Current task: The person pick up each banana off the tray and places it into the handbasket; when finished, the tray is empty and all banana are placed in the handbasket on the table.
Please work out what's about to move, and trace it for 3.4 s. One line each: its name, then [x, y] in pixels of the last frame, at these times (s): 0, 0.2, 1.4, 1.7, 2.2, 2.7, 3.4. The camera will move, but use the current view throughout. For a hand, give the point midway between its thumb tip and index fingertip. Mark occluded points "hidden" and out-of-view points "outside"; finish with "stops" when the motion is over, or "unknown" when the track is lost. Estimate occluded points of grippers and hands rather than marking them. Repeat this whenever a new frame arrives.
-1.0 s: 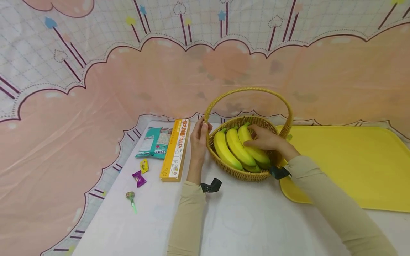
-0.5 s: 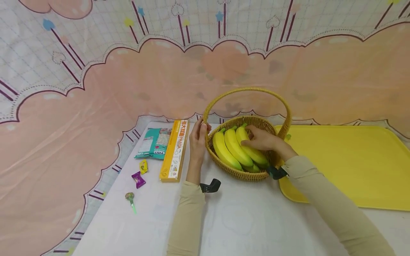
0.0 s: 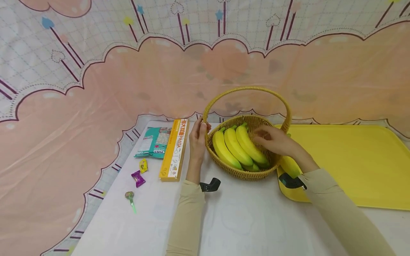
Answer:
yellow banana: [288, 164] [288, 164] [288, 162] [291, 164] [297, 168] [296, 172] [272, 141]
right hand: [250, 135] [257, 137] [280, 146] [283, 148] [290, 154] [288, 158] [264, 127]

